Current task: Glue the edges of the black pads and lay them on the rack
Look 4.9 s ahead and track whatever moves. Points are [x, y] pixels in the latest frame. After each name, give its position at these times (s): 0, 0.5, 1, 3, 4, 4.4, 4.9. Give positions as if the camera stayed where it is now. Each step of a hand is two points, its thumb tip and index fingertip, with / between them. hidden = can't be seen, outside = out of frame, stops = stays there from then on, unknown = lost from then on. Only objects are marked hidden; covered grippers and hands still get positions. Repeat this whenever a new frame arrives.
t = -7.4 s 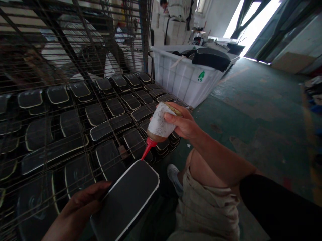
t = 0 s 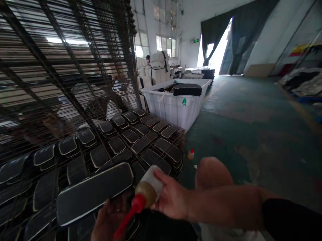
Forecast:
black pad with pale edges: hidden hidden [131, 226] [125, 238] [124, 224] [119, 216] [121, 213]
glue bottle with red nozzle: [147, 189] [138, 220] [160, 202] [159, 158] [156, 178] [156, 190] [156, 174]
right hand: [151, 167]/[143, 183] [151, 196]/[139, 205] [154, 180]/[152, 190] [161, 149]/[162, 148] [158, 170]/[156, 160] [160, 192]/[155, 169] [159, 171]/[156, 155]

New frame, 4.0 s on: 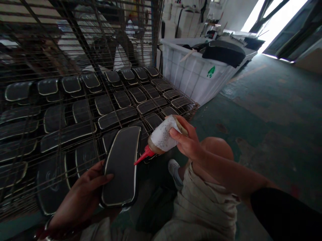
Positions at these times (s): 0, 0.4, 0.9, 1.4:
black pad with pale edges: [122, 165] [118, 157] [121, 156] [126, 161]
glue bottle with red nozzle: [164, 137] [165, 147] [165, 132] hidden
left hand: [121, 174]/[119, 162] [119, 170]/[114, 155] [120, 166]/[118, 154] [126, 174]/[122, 161]
right hand: [169, 130]/[166, 120] [170, 150]/[168, 126] [172, 130]/[170, 114] unknown

